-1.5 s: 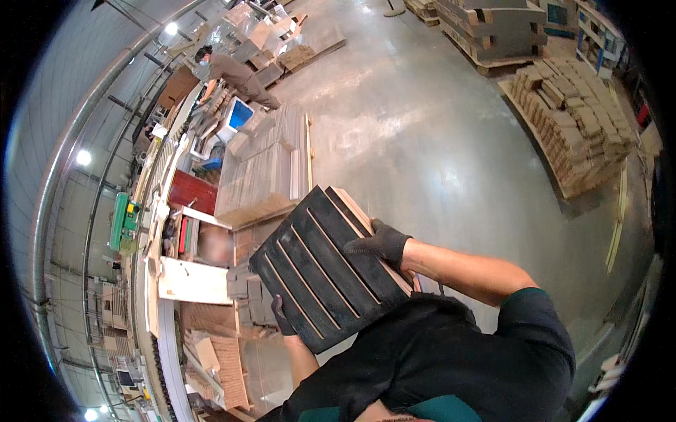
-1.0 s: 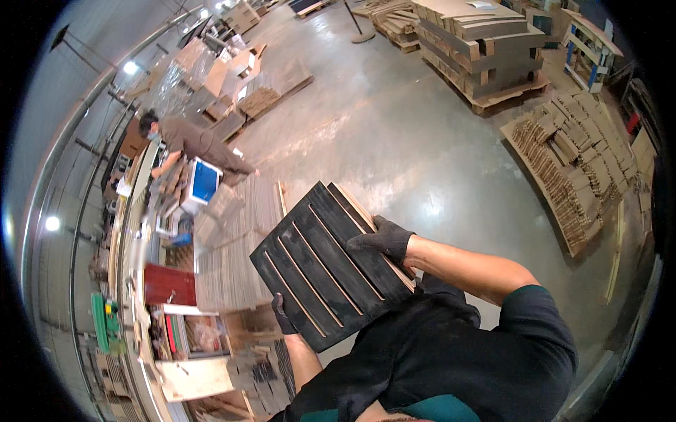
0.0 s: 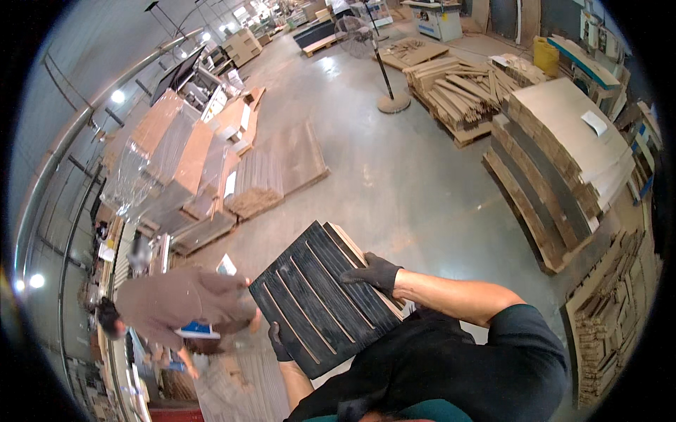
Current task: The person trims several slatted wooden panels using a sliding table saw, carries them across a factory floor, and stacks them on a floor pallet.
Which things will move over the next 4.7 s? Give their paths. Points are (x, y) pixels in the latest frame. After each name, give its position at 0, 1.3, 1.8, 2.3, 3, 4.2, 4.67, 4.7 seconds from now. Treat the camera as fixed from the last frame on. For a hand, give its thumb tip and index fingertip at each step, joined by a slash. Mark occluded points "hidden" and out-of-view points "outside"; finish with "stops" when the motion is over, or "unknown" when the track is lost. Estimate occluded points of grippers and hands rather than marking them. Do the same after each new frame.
stack of black slatted panels: (324, 298) (293, 92) (285, 81) (283, 67) (274, 64) (269, 51) stops
left hand: (273, 320)/(283, 311) (268, 100)/(273, 106) (266, 90)/(270, 95) (266, 74)/(270, 77) (261, 70)/(263, 74) (258, 57)/(260, 60) stops
right hand: (345, 277)/(357, 266) (303, 77)/(308, 83) (291, 66)/(295, 74) (289, 55)/(293, 62) (279, 53)/(283, 59) (271, 43)/(274, 47) stops

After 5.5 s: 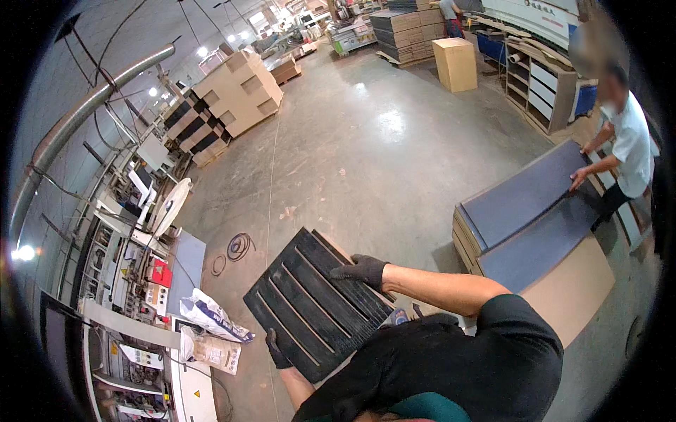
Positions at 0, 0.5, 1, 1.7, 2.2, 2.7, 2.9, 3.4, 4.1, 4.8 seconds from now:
stack of black slatted panels: (317, 303) (309, 197) (311, 149) (315, 96) (310, 88) (308, 72) (305, 70) (301, 68) (297, 59) (298, 53)
left hand: (268, 328)/(277, 319) (269, 214)/(277, 210) (279, 162)/(286, 165) (292, 104)/(297, 108) (291, 97)/(295, 100) (291, 81)/(295, 84) (290, 76)/(292, 80) (287, 76)/(290, 79) (284, 66)/(287, 68) (288, 59)/(290, 61)
right hand: (333, 273)/(341, 269) (328, 167)/(336, 174) (323, 125)/(329, 135) (325, 80)/(330, 88) (318, 74)/(322, 81) (315, 60)/(318, 66) (312, 59)/(315, 65) (304, 57)/(308, 63) (300, 48)/(303, 53) (301, 45)/(302, 48)

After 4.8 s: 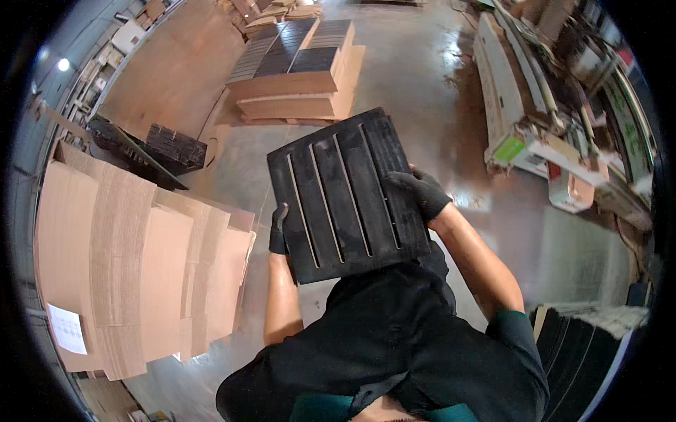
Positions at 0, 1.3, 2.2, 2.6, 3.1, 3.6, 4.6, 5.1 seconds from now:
stack of black slatted panels: (346, 197) (347, 18) (332, 47) (323, 54) (324, 56) (333, 64) (325, 63) (322, 59)
left hand: (281, 205)/(293, 205) (321, 35)/(326, 39) (330, 68)/(325, 78) (325, 75)/(320, 85) (327, 73)/(320, 86) (323, 85)/(311, 97) (343, 80)/(349, 82) (339, 82)/(343, 80)
right hand: (391, 178)/(387, 174) (369, 12)/(367, 17) (345, 39)/(342, 46) (341, 46)/(337, 52) (344, 48)/(343, 54) (343, 51)/(342, 57) (344, 48)/(344, 50) (327, 49)/(336, 57)

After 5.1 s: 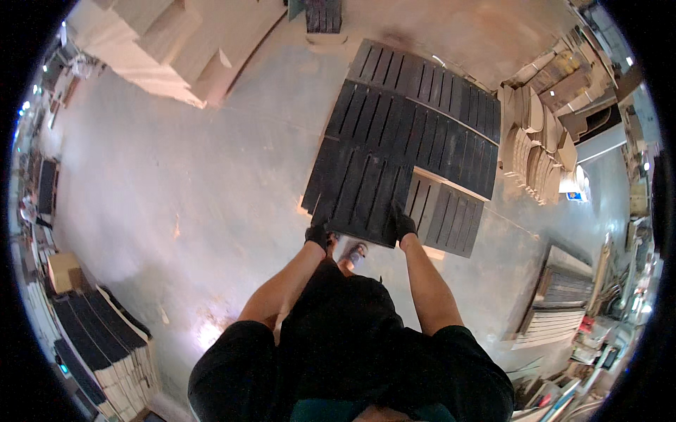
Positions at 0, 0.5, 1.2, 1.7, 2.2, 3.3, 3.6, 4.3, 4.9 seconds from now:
stack of black slatted panels: (364, 195) (363, 196) (362, 197) (362, 197) (363, 191) (355, 205) (355, 206) (360, 203) (369, 218)
black slatted panel: hidden (356, 174) (353, 93) (356, 106) (353, 100) stops
left hand: (323, 215)/(328, 221) (305, 187)/(311, 185) (334, 85)/(326, 84) (335, 90)/(334, 90) (303, 97)/(291, 99) (305, 222)/(312, 227) (309, 230)/(316, 230) (321, 227)/(324, 224) (325, 223)/(327, 214)
right hand: (397, 205)/(392, 215) (376, 195)/(378, 198) (360, 128)/(341, 137) (328, 134)/(333, 143) (354, 220)/(354, 221) (408, 196)/(401, 207) (411, 189)/(401, 200) (415, 189)/(404, 199) (426, 233)/(408, 231)

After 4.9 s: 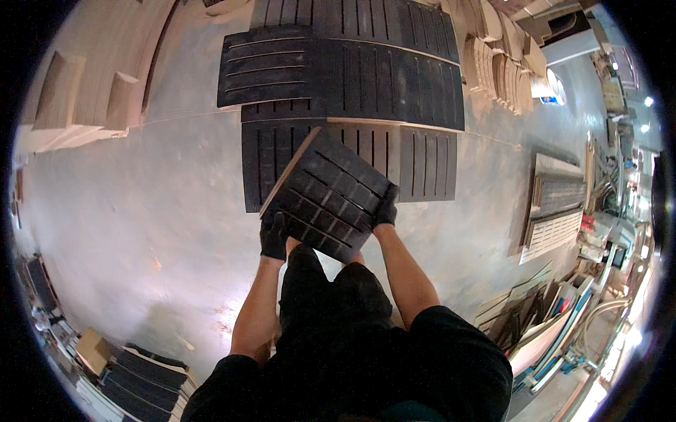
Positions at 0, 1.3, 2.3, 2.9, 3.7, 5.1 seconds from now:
stack of black slatted panels: (327, 195) (375, 215) (370, 210) (366, 209) (367, 180) (371, 165)
left hand: (282, 217)/(282, 204) (316, 215)/(320, 212) (333, 207)/(331, 208) (342, 241)/(341, 232) (334, 216)/(334, 211) (339, 189)/(324, 180)
right hand: (398, 188)/(378, 188) (423, 228)/(405, 228) (415, 236)/(398, 227) (410, 239)/(393, 230) (407, 218)/(392, 206) (413, 191)/(410, 190)

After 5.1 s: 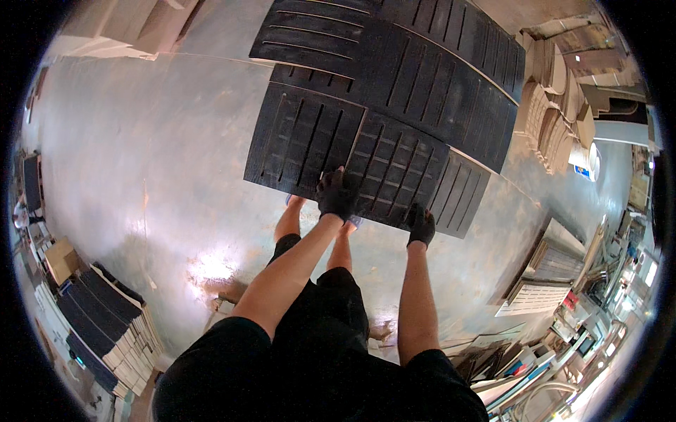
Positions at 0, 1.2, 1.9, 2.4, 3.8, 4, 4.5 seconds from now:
stack of black slatted panels: (392, 171) (397, 180) (407, 197) (432, 192) (431, 185) (431, 182) (444, 187)
left hand: (351, 184)/(339, 170) (363, 191)/(353, 177) (332, 226)/(336, 226) (373, 224)/(380, 225) (383, 198)/(380, 189) (375, 199)/(375, 191) (324, 193)/(331, 193)
right hand: (425, 211)/(421, 209) (425, 213)/(425, 207) (448, 219)/(442, 214) (470, 218)/(466, 212) (459, 186)/(457, 187) (460, 181)/(468, 181) (401, 201)/(408, 193)

